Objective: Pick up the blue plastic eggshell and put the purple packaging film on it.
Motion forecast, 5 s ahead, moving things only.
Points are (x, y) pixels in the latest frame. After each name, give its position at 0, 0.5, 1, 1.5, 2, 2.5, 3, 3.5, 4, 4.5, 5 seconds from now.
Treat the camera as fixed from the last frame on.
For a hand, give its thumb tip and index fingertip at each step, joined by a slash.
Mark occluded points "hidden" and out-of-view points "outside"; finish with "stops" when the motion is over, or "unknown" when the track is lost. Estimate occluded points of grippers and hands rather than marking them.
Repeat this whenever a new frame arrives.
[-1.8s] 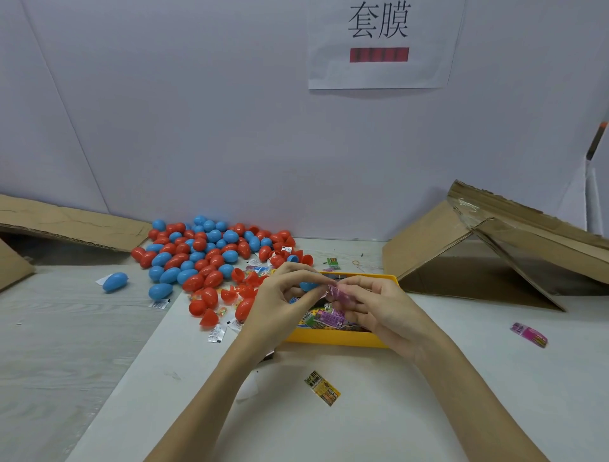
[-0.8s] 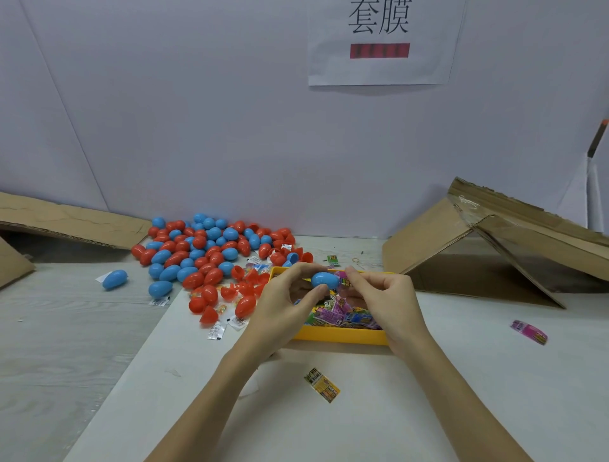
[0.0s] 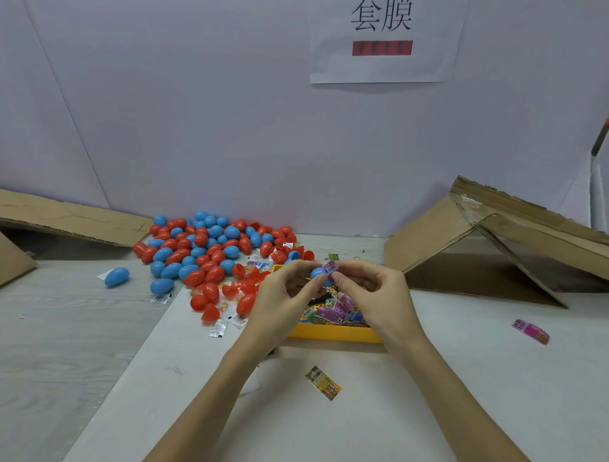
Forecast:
blue plastic egg: (322, 276) (320, 274) (327, 271) (327, 266) (329, 272) (325, 276) (324, 276) (326, 270) (328, 274) (533, 212) hidden
purple packaging film: (331, 270) (332, 270) (337, 275) (331, 278) (330, 280) (324, 280) (326, 278) (327, 271) (328, 275) (533, 212) hidden
left hand: (323, 276)/(323, 263) (323, 277)/(317, 259) (328, 284)/(325, 244) (326, 276)/(329, 247) (321, 272)/(329, 251) (315, 270)/(324, 256) (320, 267)/(326, 259) (313, 263)/(323, 253) (318, 271)/(323, 256) (306, 290)/(302, 279) (296, 259)/(283, 249)
right hand: (336, 275)/(335, 261) (333, 275)/(332, 261) (337, 267)/(330, 263) (334, 264)/(319, 268) (331, 261)/(314, 267) (325, 270)/(312, 275) (327, 267)/(310, 271) (328, 275)/(327, 256) (334, 275)/(328, 270) (420, 218)/(397, 212) (367, 263)/(350, 259)

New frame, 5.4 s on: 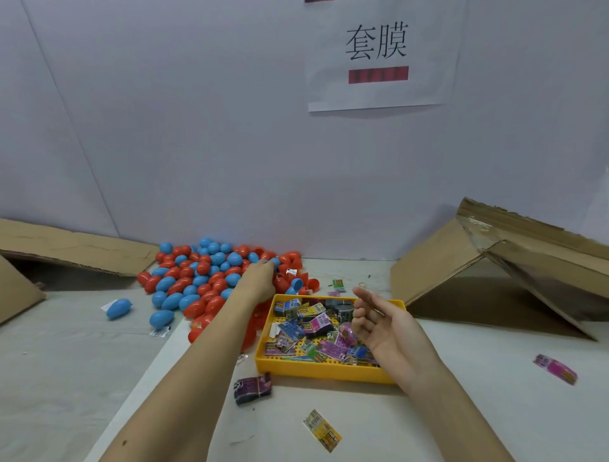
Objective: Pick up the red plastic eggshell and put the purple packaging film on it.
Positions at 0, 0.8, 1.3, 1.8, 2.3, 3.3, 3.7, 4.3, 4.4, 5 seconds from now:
red plastic egg: hidden (318, 314) (322, 310) (323, 313) (317, 316) (300, 304) (296, 303) (294, 313) (295, 314) (305, 304)
purple packaging film: hidden hidden hidden hidden hidden (318, 328) (321, 320) (318, 314) (316, 315) (332, 312)
left hand: (269, 285)/(274, 265) (326, 323)/(321, 292) (317, 316)/(318, 292) (324, 318)/(323, 293) (325, 321)/(324, 292) (293, 299)/(300, 294) (296, 301)/(301, 289) (310, 307)/(310, 303) (312, 308)/(312, 303) (298, 300)/(308, 288)
right hand: (367, 293)/(348, 290) (330, 308)/(322, 296) (334, 304)/(326, 296) (333, 306)/(328, 300) (329, 306)/(323, 307) (320, 322)/(317, 323) (328, 307)/(325, 306) (327, 303)/(321, 298) (319, 312)/(317, 305) (338, 305)/(337, 306)

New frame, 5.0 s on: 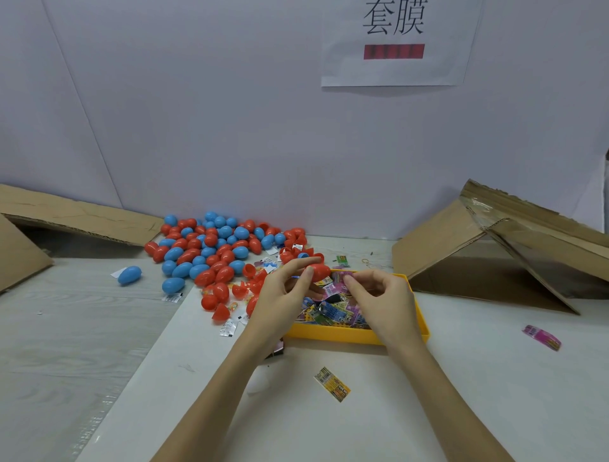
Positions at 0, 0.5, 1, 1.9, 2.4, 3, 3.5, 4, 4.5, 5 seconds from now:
red plastic egg: (318, 272) (323, 279) (324, 283) (317, 282) (319, 284) (326, 275) (329, 271) (330, 276) (325, 278) (504, 194)
purple packaging film: (342, 281) (341, 282) (340, 284) (328, 275) (326, 279) (338, 273) (338, 275) (332, 278) (326, 279) (504, 194)
left hand: (311, 269)/(320, 258) (316, 273)/(325, 262) (317, 275)/(328, 267) (310, 265)/(324, 279) (314, 265)/(327, 278) (330, 276)/(328, 263) (331, 279)/(329, 253) (321, 271)/(333, 257) (317, 266)/(333, 262) (316, 291)/(313, 282)
right hand: (348, 275)/(347, 276) (346, 276)/(345, 283) (345, 274)/(341, 279) (326, 283)/(327, 265) (328, 280)/(327, 268) (340, 270)/(339, 261) (344, 269)/(332, 265) (334, 266)/(317, 270) (330, 272)/(322, 270) (463, 200)/(427, 197)

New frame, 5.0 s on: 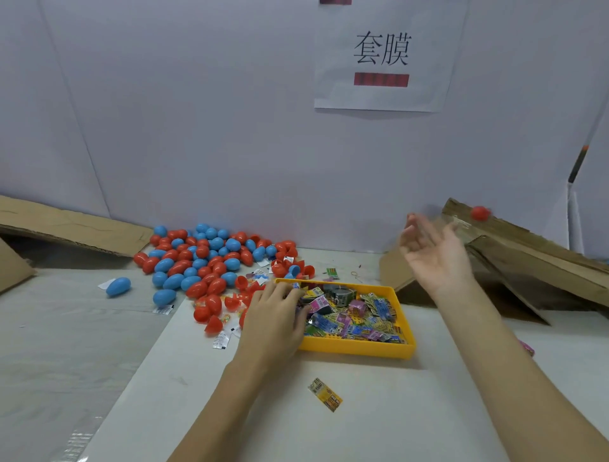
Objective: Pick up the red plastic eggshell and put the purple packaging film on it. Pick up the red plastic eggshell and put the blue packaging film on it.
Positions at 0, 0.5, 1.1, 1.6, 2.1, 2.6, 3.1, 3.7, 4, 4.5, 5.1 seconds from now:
red plastic egg: hidden hidden hidden hidden (319, 298) (316, 295) (316, 290) (319, 291) (313, 288) (279, 274) (271, 287)
left hand: (309, 302)/(306, 294) (298, 286)/(294, 276) (289, 266)/(284, 256) (298, 262)/(300, 244) (323, 306)/(325, 279) (319, 303)/(312, 286) (317, 294)/(311, 282) (316, 288)/(314, 284) (316, 284)/(310, 279) (274, 271)/(282, 262) (278, 281)/(286, 270)
right hand: (445, 218)/(412, 214) (356, 273)/(337, 277) (353, 276)/(334, 281) (354, 276)/(335, 281) (327, 287)/(320, 286) (325, 289)/(322, 283) (324, 287)/(320, 279) (313, 299)/(318, 280) (303, 303)/(317, 268) (325, 296)/(322, 284) (330, 303)/(321, 304)

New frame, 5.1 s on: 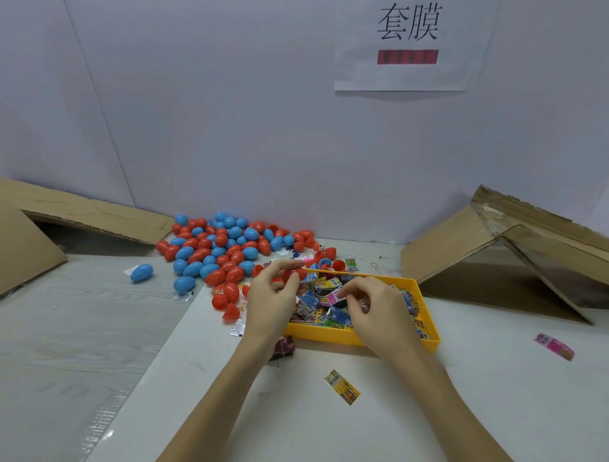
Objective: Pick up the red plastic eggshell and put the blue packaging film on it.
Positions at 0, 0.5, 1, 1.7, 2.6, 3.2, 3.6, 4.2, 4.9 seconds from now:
red plastic egg: (288, 276) (295, 279) (305, 283) (313, 291) (324, 289) (332, 287) (326, 284) (325, 274) (330, 275)
blue packaging film: hidden hidden (351, 283) (332, 290) (334, 299) (346, 286) (340, 285) (338, 274) (343, 268)
left hand: (295, 270)/(303, 260) (297, 274)/(307, 265) (321, 282)/(321, 271) (329, 295)/(331, 291) (326, 305)/(329, 298) (339, 293)/(333, 273) (335, 292)/(328, 270) (328, 276)/(327, 264) (327, 282)/(329, 260)
right hand: (349, 294)/(339, 295) (330, 303)/(337, 320) (351, 287)/(352, 276) (332, 294)/(328, 286) (329, 301)/(325, 293) (349, 273)/(348, 284) (345, 273)/(342, 281) (336, 285)/(338, 271) (345, 274)/(343, 265)

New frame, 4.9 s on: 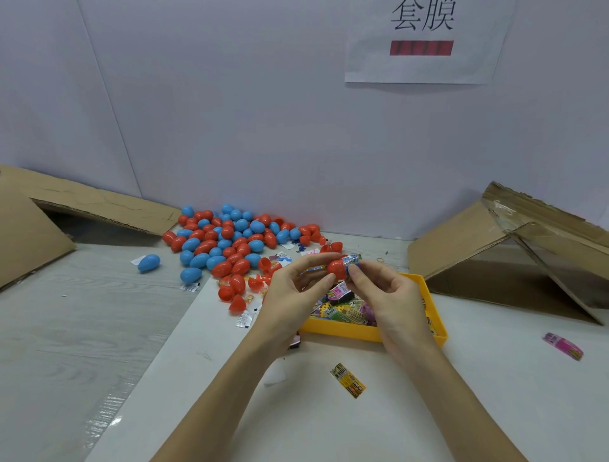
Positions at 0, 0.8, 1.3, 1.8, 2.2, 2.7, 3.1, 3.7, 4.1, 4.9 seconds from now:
red plastic egg: (338, 269) (334, 270) (336, 269) (334, 269) (336, 268) (338, 268) (343, 274) (341, 280) (344, 281) (335, 279)
blue packaging film: (351, 262) (347, 264) (349, 263) (346, 264) (348, 272) (344, 279) (344, 280) (349, 282) (350, 281) (343, 275)
left hand: (335, 276)/(337, 253) (335, 273)/(330, 249) (337, 272)/(335, 256) (335, 271)/(333, 255) (342, 277)/(339, 248) (334, 273)/(337, 251) (337, 271)/(342, 257) (338, 294)/(344, 264) (340, 294)/(342, 269) (341, 289)/(339, 263)
right hand: (353, 268)/(351, 259) (348, 270)/(349, 260) (348, 267)/(350, 258) (346, 270)/(347, 258) (348, 271)/(340, 264) (345, 267)/(329, 268) (347, 263)/(328, 267) (329, 279)/(339, 267) (332, 279)/(344, 268) (341, 279)/(340, 269)

